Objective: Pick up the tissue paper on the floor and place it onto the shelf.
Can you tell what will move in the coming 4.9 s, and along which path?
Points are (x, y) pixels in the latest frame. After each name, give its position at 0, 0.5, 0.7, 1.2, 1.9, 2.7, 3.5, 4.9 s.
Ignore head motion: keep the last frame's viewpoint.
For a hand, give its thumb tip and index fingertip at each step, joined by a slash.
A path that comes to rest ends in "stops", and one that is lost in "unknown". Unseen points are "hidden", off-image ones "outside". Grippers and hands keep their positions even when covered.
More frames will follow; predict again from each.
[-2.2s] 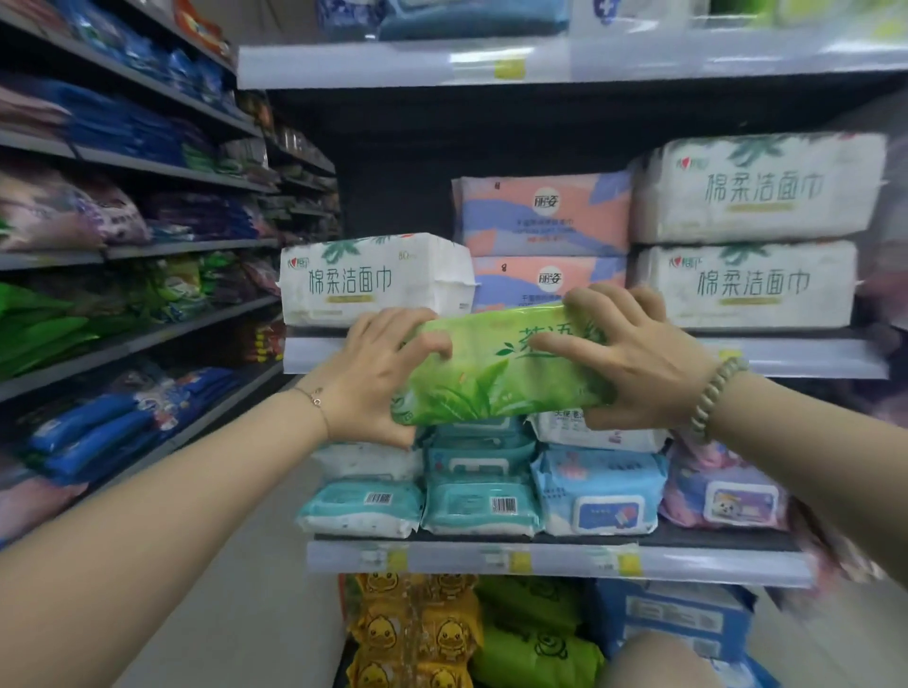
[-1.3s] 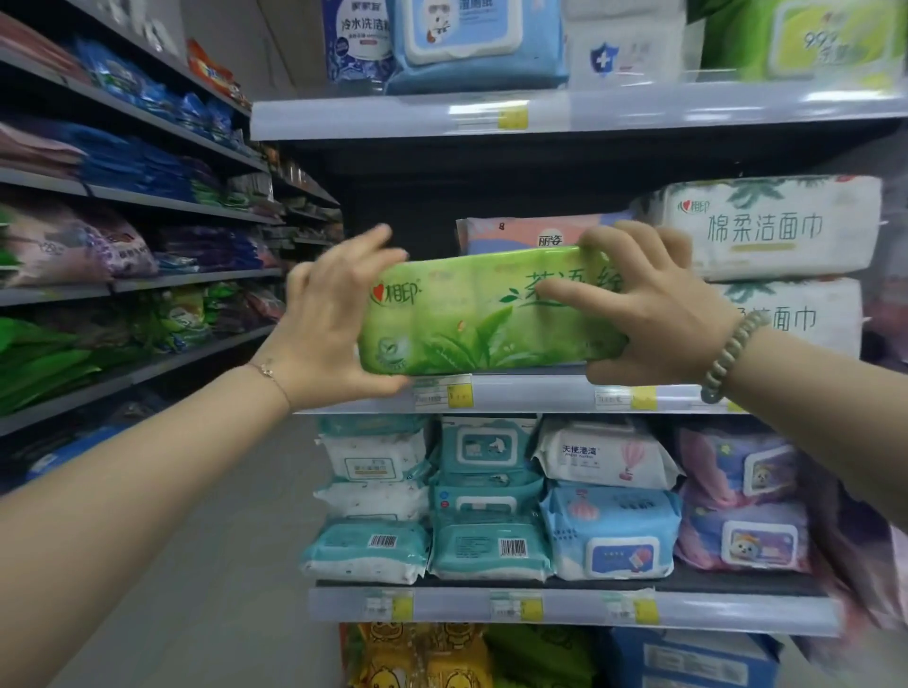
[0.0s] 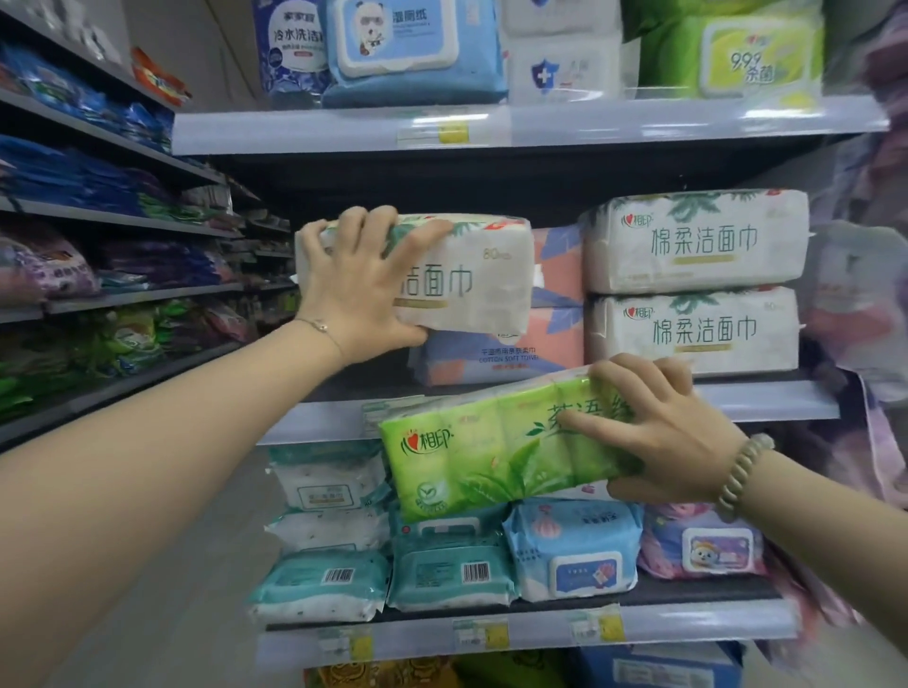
green tissue pack: (514, 443) (502, 438) (502, 437) (496, 432) (440, 384) (316, 372) (326, 372) hidden
white face towel pack: (418, 275) (489, 259) (494, 266) (505, 262) stops
left hand: (426, 320)/(428, 218) (490, 300)/(515, 203) (489, 297)/(523, 214) (544, 292)/(532, 210) (408, 434)/(402, 342) (263, 401)/(276, 344) (254, 406)/(245, 357) outside
right hand: (613, 485)/(563, 405) (593, 479)/(551, 402) (588, 478)/(548, 403) (578, 467)/(537, 399) (502, 430)/(473, 358) (355, 378)/(364, 345) (361, 422)/(365, 401) outside

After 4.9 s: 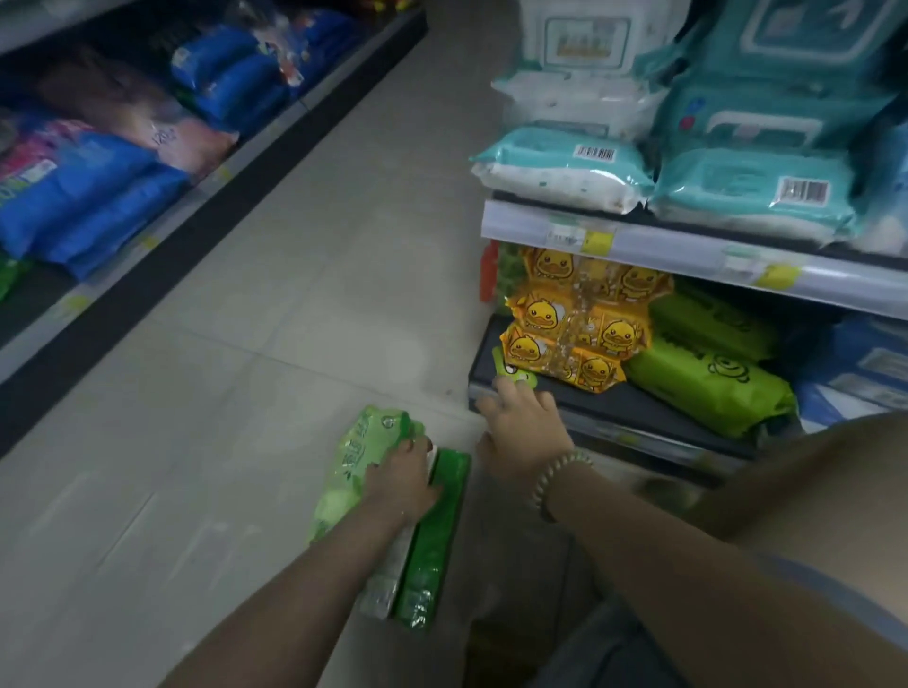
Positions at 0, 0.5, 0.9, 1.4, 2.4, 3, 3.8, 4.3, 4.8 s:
green tissue pack: (433, 536) (438, 511) (438, 514) (442, 492) (464, 440) (509, 311) outside outside outside
left hand: (443, 481)/(429, 449) (454, 559)/(431, 551) (461, 586)/(425, 546) (452, 557)/(453, 529) (427, 416)/(441, 385) (417, 304)/(463, 247) (604, 210)/(595, 96) (664, 219)/(632, 112) outside
right hand: (482, 429)/(479, 398) (452, 473)/(451, 439) (456, 478)/(454, 448) (469, 471)/(466, 440) (539, 379)/(533, 363) (633, 223)/(636, 211) (663, 59)/outside (647, 81)/outside (732, 27)/outside

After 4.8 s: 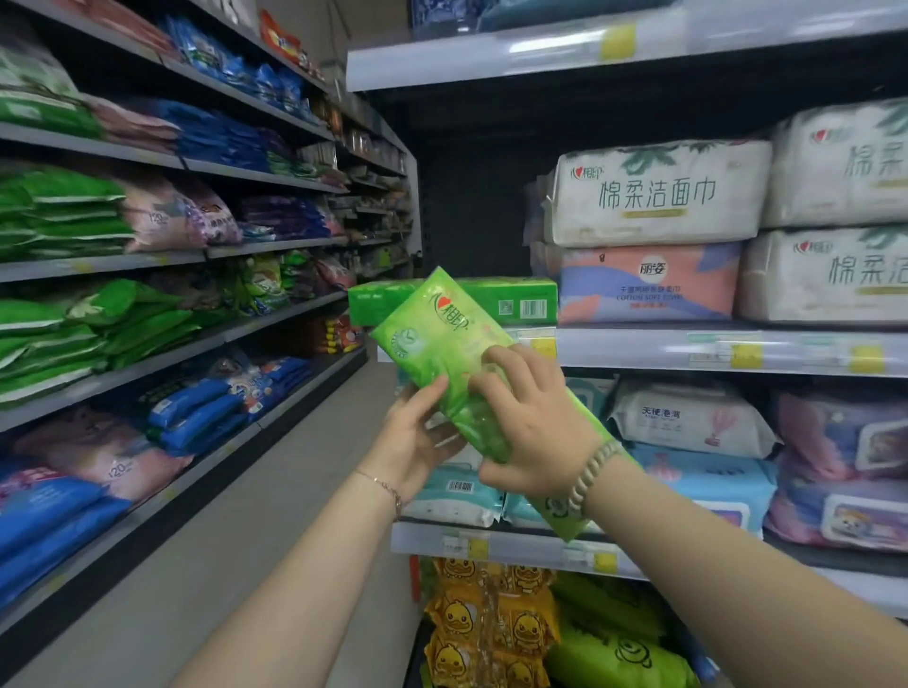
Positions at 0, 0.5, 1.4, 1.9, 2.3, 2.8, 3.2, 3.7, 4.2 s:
green tissue pack: (490, 397) (451, 312) (424, 300) (421, 299) (423, 298) (433, 300) (421, 300) (434, 300) (432, 301)
left hand: (454, 378)/(461, 370) (414, 302)/(402, 318) (362, 280)/(322, 294) (367, 274)/(340, 298) (368, 281)/(347, 293) (361, 271)/(373, 284) (330, 254)/(363, 278) (353, 262)/(377, 277) (348, 267)/(365, 275)
right hand: (479, 461)/(475, 376) (513, 371)/(504, 307) (488, 315)/(476, 303) (490, 327)/(465, 290) (485, 332)/(459, 286) (502, 331)/(460, 283) (500, 325)/(462, 280) (507, 318)/(470, 279) (473, 320)/(477, 289)

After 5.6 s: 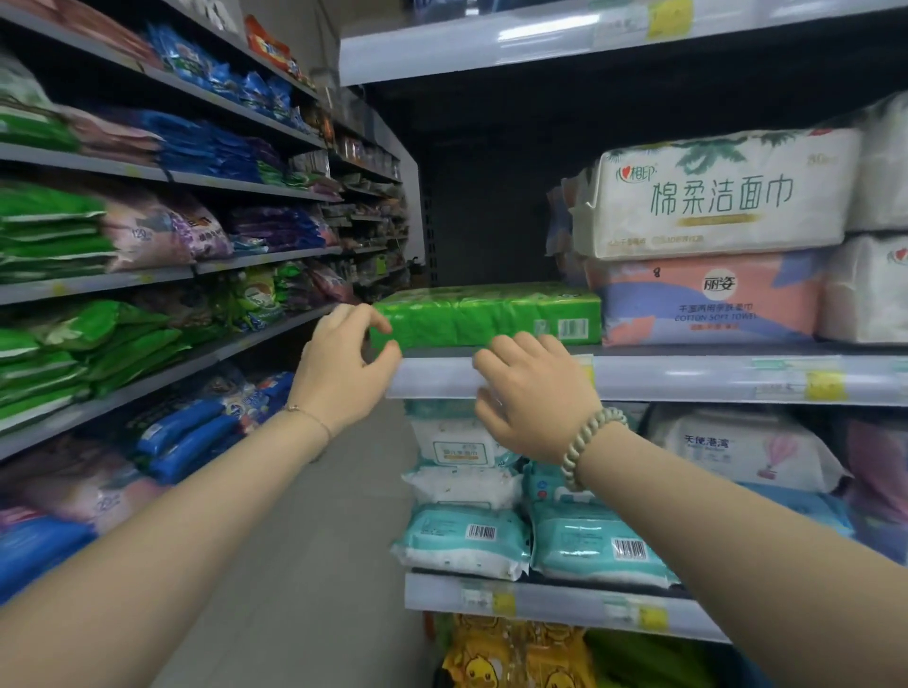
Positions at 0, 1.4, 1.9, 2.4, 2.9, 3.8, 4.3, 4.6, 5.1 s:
green tissue pack: hidden outside outside outside outside outside outside outside (387, 677)
left hand: (392, 341)/(389, 336) outside outside outside outside outside outside outside (288, 599)/(303, 613)
right hand: (486, 392)/(496, 380) outside outside outside outside outside outside outside outside/(446, 609)

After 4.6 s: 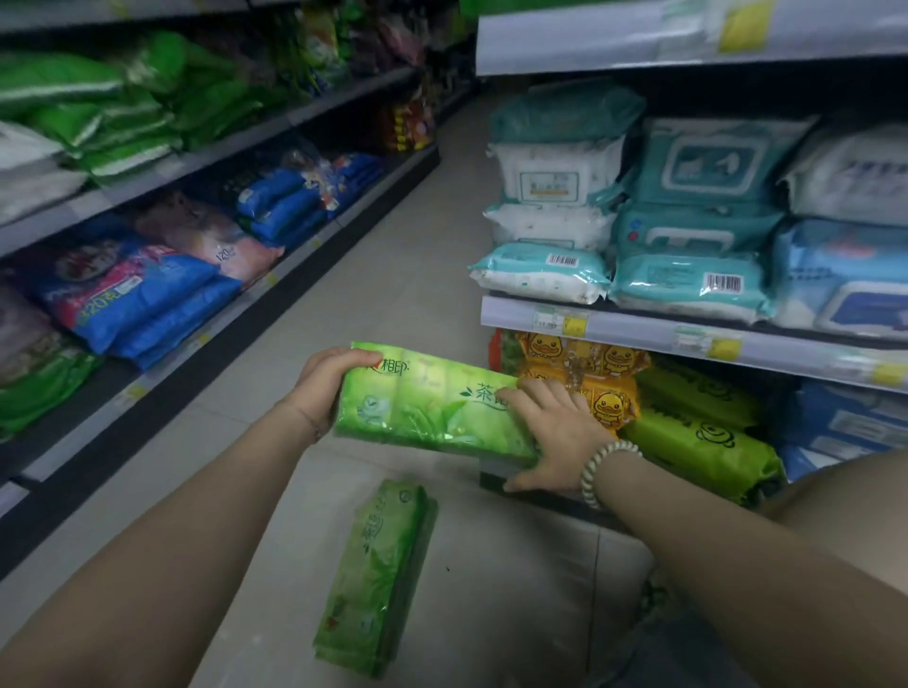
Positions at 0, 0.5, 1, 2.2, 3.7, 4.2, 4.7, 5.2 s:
green tissue pack: (437, 407) (470, 324) (505, 170) outside outside outside outside outside
left hand: (385, 362)/(378, 362) (382, 270)/(395, 291) (352, 168)/(341, 152) outside outside outside outside outside
right hand: (503, 481)/(498, 386) (545, 384)/(522, 301) (596, 258)/(571, 159) outside outside outside outside outside

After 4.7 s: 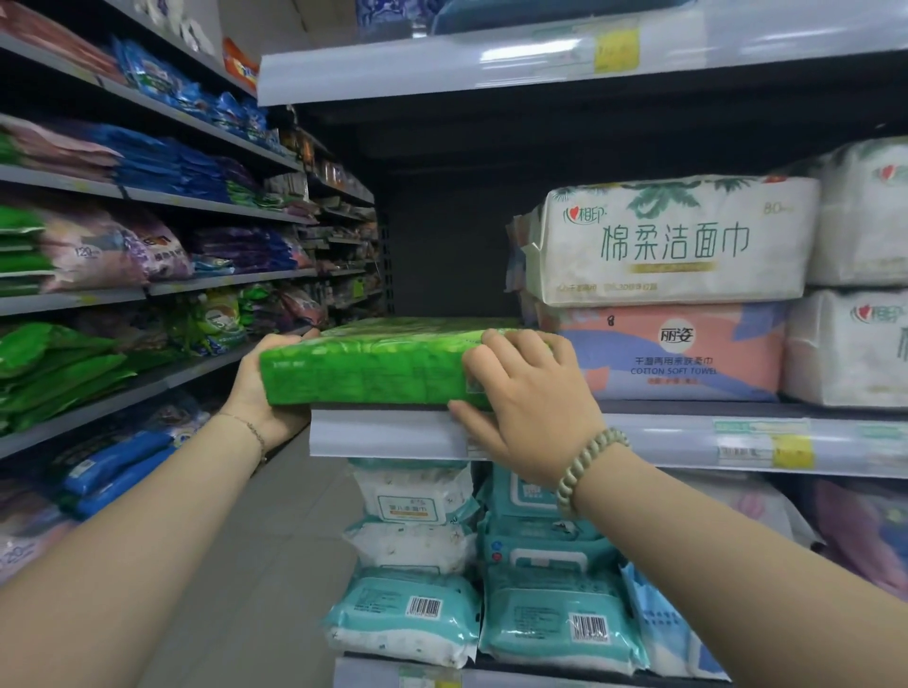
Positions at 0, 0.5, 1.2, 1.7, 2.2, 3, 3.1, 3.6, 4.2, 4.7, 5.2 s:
green tissue pack: (404, 367) (415, 367) (426, 369) (429, 368) (427, 371) (428, 378) (428, 378) (428, 378) hidden hidden hidden
left hand: (313, 342)/(322, 340) (320, 334)/(348, 350) (267, 343)/(285, 361) (286, 361)/(296, 346) (333, 392)/(322, 383) (334, 556)/(323, 507) (341, 604)/(336, 552) outside outside outside outside
right hand: (456, 395)/(479, 367) (470, 386)/(497, 369) (452, 415)/(464, 399) (432, 433)/(446, 418) (423, 428)/(429, 401) (415, 549)/(419, 511) (402, 586)/(405, 545) outside outside outside outside

